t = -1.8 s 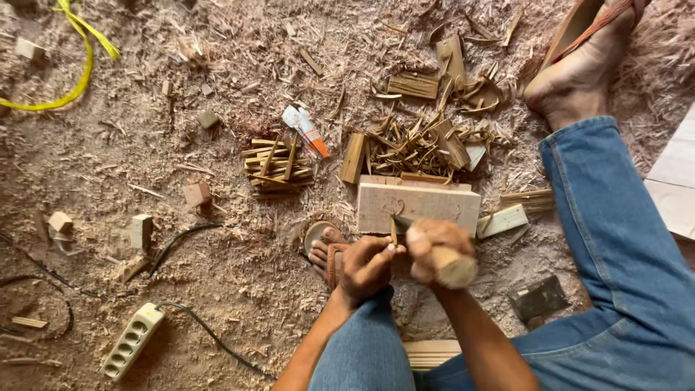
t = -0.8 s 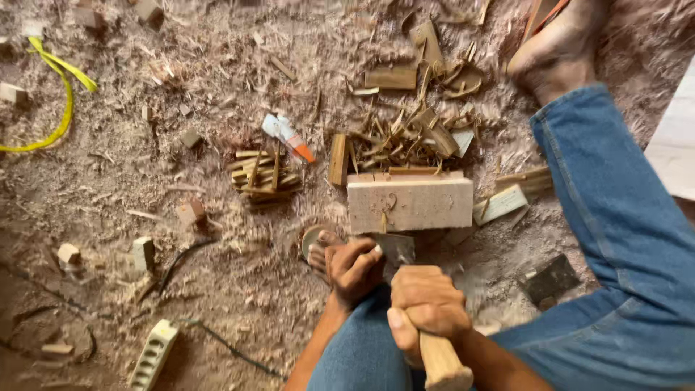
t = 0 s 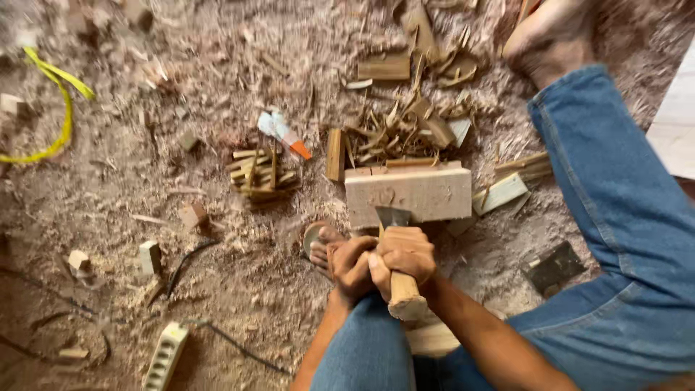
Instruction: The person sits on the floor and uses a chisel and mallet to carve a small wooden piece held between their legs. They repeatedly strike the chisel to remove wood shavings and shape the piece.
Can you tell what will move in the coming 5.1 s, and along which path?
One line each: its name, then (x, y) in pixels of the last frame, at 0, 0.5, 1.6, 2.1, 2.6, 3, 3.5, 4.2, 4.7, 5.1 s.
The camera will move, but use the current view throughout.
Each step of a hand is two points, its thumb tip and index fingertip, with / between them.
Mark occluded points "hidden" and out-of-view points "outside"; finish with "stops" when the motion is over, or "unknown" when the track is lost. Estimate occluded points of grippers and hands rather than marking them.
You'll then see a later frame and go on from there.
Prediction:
wooden-handled chisel: (401, 266) (408, 270) (409, 269) (422, 241) (489, 244) (458, 273) (433, 301) (428, 230) (430, 210) (442, 290)
thin bamboo peg: (381, 231) (316, 218) (257, 163) stops
thin bamboo peg: (410, 162) (410, 162) (421, 173) (347, 163) (361, 212) (380, 219) (381, 222) (381, 222) (380, 234) (377, 229)
left hand: (381, 252)/(374, 252) (322, 216)/(325, 205) (401, 178)/(405, 170) (346, 168)/(349, 165) (376, 219)/(355, 194) (386, 239)/(375, 229) (387, 240)/(386, 237) (393, 240)/(387, 244) (391, 244)/(386, 243) (391, 247)/(388, 240)
right hand: (370, 265)/(385, 273) (382, 249)/(393, 265) (380, 255)/(398, 267) (400, 234)/(407, 244) (465, 209)/(473, 222) (438, 259)/(448, 265) (408, 274)/(415, 279) (409, 214)/(415, 222) (405, 199)/(410, 206) (422, 280)/(427, 288)

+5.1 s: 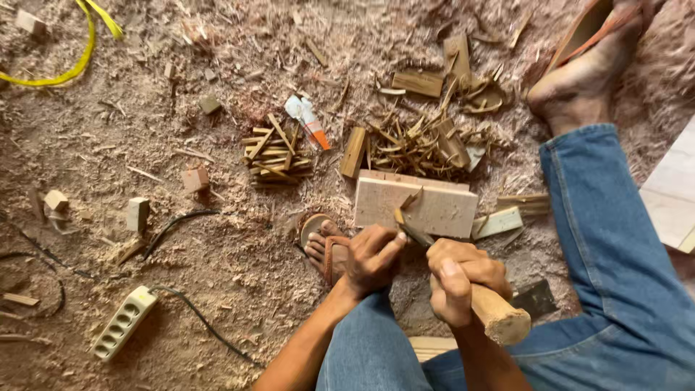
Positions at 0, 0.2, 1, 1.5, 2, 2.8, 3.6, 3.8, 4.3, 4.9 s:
wooden-handled chisel: (467, 287) (457, 258) (464, 229) (468, 212) (463, 306) (457, 226) (452, 305) (437, 258) (440, 288) (436, 270)
thin bamboo peg: (400, 222) (398, 215) (401, 233) (404, 220) (399, 222) (398, 230) stops
right hand: (448, 274)/(452, 282) (449, 258)/(453, 267) (455, 215)/(458, 228) (458, 192)/(457, 208) (446, 270)/(449, 278) (452, 207)/(456, 218) (431, 274)/(436, 286) (418, 237)/(423, 247) (421, 275)/(432, 288) (414, 255)/(426, 267)

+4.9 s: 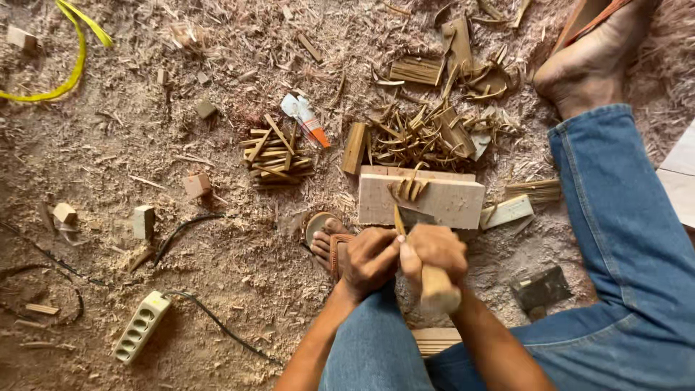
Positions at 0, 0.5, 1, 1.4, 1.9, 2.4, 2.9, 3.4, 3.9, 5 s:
wooden-handled chisel: (430, 265) (438, 277) (425, 267) (421, 257) (455, 228) (459, 314) (458, 298) (436, 266) (452, 324) (433, 258)
thin bamboo peg: (399, 223) (398, 227) (404, 220) (403, 223) (407, 218) (414, 218) (413, 220) (415, 232) (408, 229) (291, 184)
left hand: (397, 246)/(400, 236) (398, 240)/(399, 231) (395, 247)/(395, 236) (393, 241)/(392, 235) (398, 236)/(388, 231) (400, 236)/(396, 234) (400, 234)/(393, 232) (398, 242)/(395, 238) (395, 239)/(391, 239) (298, 188)/(304, 176)
right hand: (406, 250)/(419, 263) (404, 245)/(409, 248) (389, 255)/(407, 276) (406, 242)/(415, 254) (445, 211)/(453, 223) (432, 282)/(446, 294) (436, 272)/(446, 281) (411, 246)/(419, 262) (417, 286)/(426, 297) (413, 233)/(421, 246)

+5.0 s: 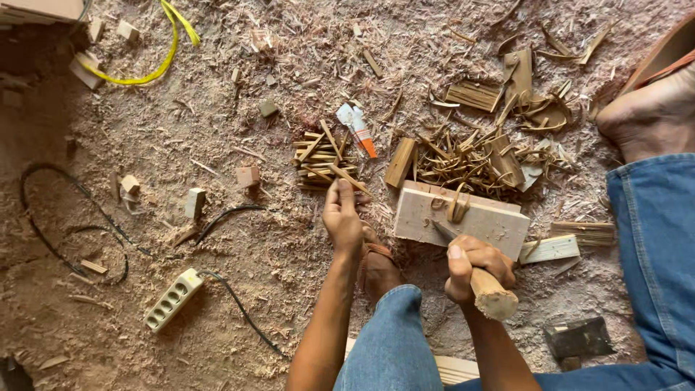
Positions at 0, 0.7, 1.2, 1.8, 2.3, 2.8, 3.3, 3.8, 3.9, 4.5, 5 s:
wooden-handled chisel: (475, 274) (474, 274) (466, 276) (520, 238) (501, 294) (518, 306) (513, 318) (511, 327) (490, 299) (507, 258) (500, 267)
thin bamboo peg: (347, 178) (337, 146) stops
thin bamboo peg: hidden hidden (419, 148) (420, 216) (438, 230) (443, 235) (444, 240) (447, 241) (450, 235) (441, 237) (442, 233)
left hand: (347, 186)/(353, 177) (432, 139)/(433, 142) (423, 154)/(421, 136) (405, 218)/(401, 208) (434, 246)/(430, 240) (439, 248)/(439, 249) (444, 249)/(442, 251) (447, 246)/(443, 251) (442, 265)/(440, 264) (440, 252)/(431, 250) (447, 250)/(433, 242)
right hand: (458, 246)/(464, 260) (453, 249)/(460, 264) (447, 248)/(456, 264) (525, 217)/(527, 233) (486, 273)/(492, 284) (493, 288)/(500, 301) (487, 282)/(494, 298) (483, 277)/(487, 295) (463, 257)/(465, 273) (499, 235)/(501, 248) (492, 253)/(498, 266)

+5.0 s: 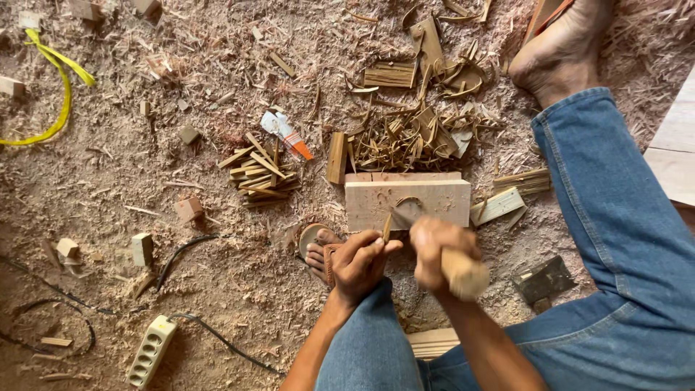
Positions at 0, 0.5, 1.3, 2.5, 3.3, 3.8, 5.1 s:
wooden-handled chisel: (440, 252) (443, 290) (448, 233) (426, 268) (426, 257) (429, 260) (486, 227)
thin bamboo peg: (387, 228) (391, 217) (369, 210) hidden hidden hidden hidden
wide ridged bamboo piece: (390, 75) (390, 75) (390, 75) (390, 75) (413, 61) (429, 116) (349, 257)
left hand: (396, 243)/(380, 239) (393, 247)/(392, 242) (362, 218)/(354, 211) (465, 155)/(471, 144) (395, 82)/(398, 46) (408, 132)/(407, 93) (361, 238)/(349, 216)
right hand: (430, 240)/(439, 251) (415, 289)/(426, 299) (426, 215)/(434, 225) (400, 244)/(415, 260) (403, 234)/(419, 250) (408, 239)/(421, 254) (473, 203)/(477, 222)

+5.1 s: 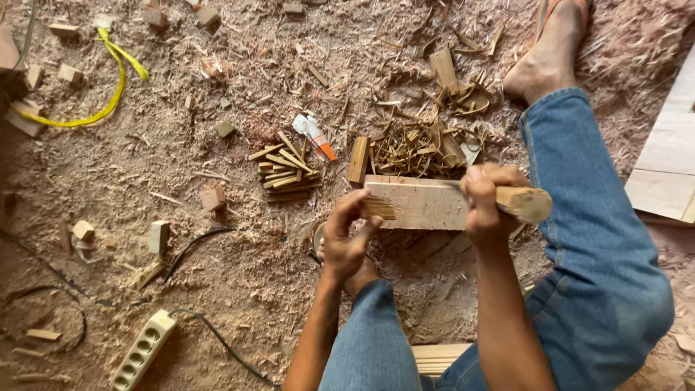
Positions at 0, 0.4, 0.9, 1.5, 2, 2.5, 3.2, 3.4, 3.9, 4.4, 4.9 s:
wooden-handled chisel: (494, 195) (520, 228) (512, 221) (478, 248) (466, 229) (459, 184) (507, 218) (507, 219) (466, 238) (461, 257) (440, 218)
wide ridged bamboo piece: (377, 207) (413, 207) (412, 203) (416, 216) (416, 203) (399, 205) (402, 202) (404, 203) (406, 211) (400, 212) (395, 213)
narrow bamboo strip: hidden hidden hidden hidden hidden (400, 176) (377, 137) stops
left hand: (377, 219)/(369, 194) (415, 220)/(421, 189) (415, 221)/(413, 177) (423, 230)/(429, 197) (418, 229)/(422, 196) (392, 211)/(397, 199) (411, 212)/(401, 183) (411, 212)/(400, 179) (410, 214)/(415, 192) (409, 209)/(407, 188) (400, 212)/(400, 187)
right hand: (483, 174)/(486, 191) (515, 202)/(521, 213) (497, 201)/(505, 212) (440, 220)/(470, 242) (443, 221)/(457, 235) (447, 167)/(452, 183) (489, 198)/(501, 213) (488, 199)/(499, 212) (436, 212)/(442, 225) (427, 236)/(435, 248) (411, 202)/(421, 211)

